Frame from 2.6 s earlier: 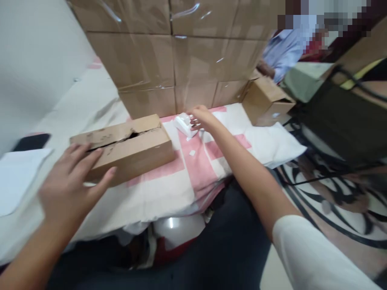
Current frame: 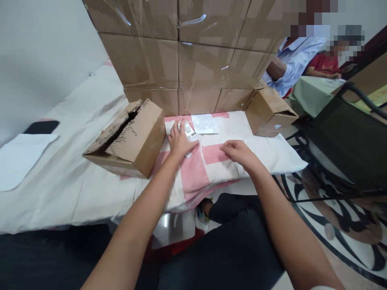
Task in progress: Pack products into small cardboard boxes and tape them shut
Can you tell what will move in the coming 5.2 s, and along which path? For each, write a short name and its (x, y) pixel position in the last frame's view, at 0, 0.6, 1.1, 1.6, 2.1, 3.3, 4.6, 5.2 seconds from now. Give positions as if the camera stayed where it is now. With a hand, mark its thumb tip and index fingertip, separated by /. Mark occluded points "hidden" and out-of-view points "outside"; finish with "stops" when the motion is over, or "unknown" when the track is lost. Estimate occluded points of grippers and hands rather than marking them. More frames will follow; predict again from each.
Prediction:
strip of clear tape: hidden hidden (204, 149) (207, 149) hidden hidden (183, 125) (128, 126)
left hand: (197, 142)/(184, 119) (197, 141)/(183, 118) (198, 140)/(184, 118) (198, 140)/(188, 119) (197, 145)/(189, 121) (201, 145)/(183, 122) (129, 144)/(133, 125) (117, 149)/(131, 142)
right hand: (221, 148)/(222, 152) (200, 149)/(204, 151) (210, 155)/(212, 160) (212, 158)/(215, 164) (208, 152)/(214, 163) (207, 155)/(214, 165) (186, 130)/(194, 145) (129, 125)/(148, 139)

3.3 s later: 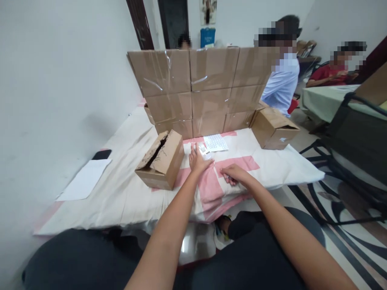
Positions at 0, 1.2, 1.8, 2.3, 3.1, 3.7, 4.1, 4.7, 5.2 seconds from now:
cardboard box with torn, marked flaps: (161, 160) (165, 159) (164, 157) (162, 155) (157, 155) (163, 153) (166, 156) (165, 158) (171, 154)
strip of clear tape: hidden (198, 147) (163, 150) (169, 149) (158, 149) (166, 150) (166, 151) (167, 151) (169, 149)
left hand: (213, 161)/(197, 143) (162, 162)/(162, 149) (157, 166)/(164, 161) (163, 154)/(166, 147) (156, 151)/(152, 158) (157, 151)/(151, 159) (159, 153)/(154, 160) (155, 148)/(151, 157) (153, 146)/(153, 155)
right hand: (219, 170)/(225, 178) (200, 150)/(207, 161) (165, 150)/(176, 158) (167, 149)/(180, 156) (161, 145)/(171, 151) (175, 147)/(185, 148) (172, 146)/(183, 154) (182, 148)/(190, 154) (183, 145)/(192, 151)

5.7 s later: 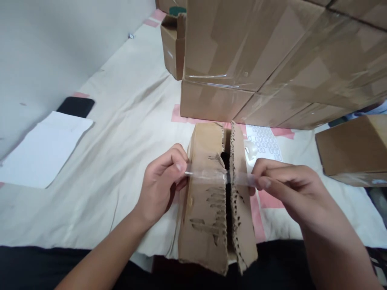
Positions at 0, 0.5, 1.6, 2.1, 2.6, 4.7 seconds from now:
cardboard box with torn, marked flaps: (216, 197) (214, 194) (202, 180) (184, 262) hidden outside
strip of clear tape: (219, 176) (210, 179) (204, 167) hidden hidden hidden
left hand: (187, 160)/(179, 177) (178, 166)/(170, 183) (185, 160)/(186, 153) unknown
right hand: (256, 180)/(275, 204) (238, 178)/(260, 200) (222, 180)/(224, 189) outside/(242, 181) unknown

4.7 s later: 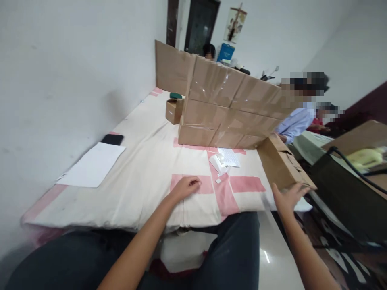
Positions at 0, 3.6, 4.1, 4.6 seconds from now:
right hand: (270, 183)/(301, 182) (160, 132)/(161, 137) unknown

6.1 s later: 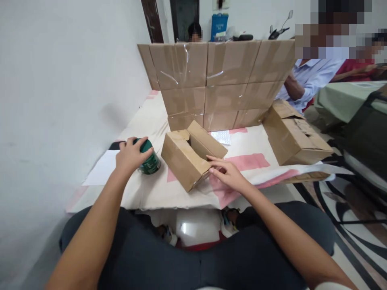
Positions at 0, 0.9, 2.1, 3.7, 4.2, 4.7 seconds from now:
open small cardboard box: (190, 156) (184, 154) (189, 154) (206, 164) (220, 175) (217, 165)
green canister with lid: (147, 157) (152, 160) (146, 155) (147, 148) (201, 163) (194, 149)
left hand: (152, 147)/(147, 138) (155, 155)/(147, 142) (186, 178)/(195, 162) (153, 153)/(144, 139) (205, 187)/(208, 160) (194, 170)/(197, 142)
right hand: (210, 169)/(205, 166) (281, 169)/(294, 167) (209, 148)/(206, 137) (222, 176)/(221, 163) (229, 172)/(234, 166) (240, 166)/(245, 163)

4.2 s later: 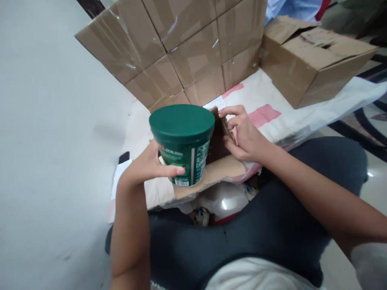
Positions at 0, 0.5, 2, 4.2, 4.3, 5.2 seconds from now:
open small cardboard box: (215, 149) (206, 140) (193, 138) (199, 143) (201, 143) (198, 143)
green canister with lid: (183, 145) (178, 132) (184, 146) stops
left hand: (188, 169)/(190, 138) (187, 154)/(176, 123) (182, 173)/(175, 157) (170, 164)/(181, 159) (173, 159)/(180, 162) (178, 160)/(180, 158)
right hand: (220, 142)/(222, 133) (231, 130)/(233, 124) (211, 135)/(205, 137) (209, 145)/(206, 137) (213, 145)/(209, 137) (210, 143)/(209, 136)

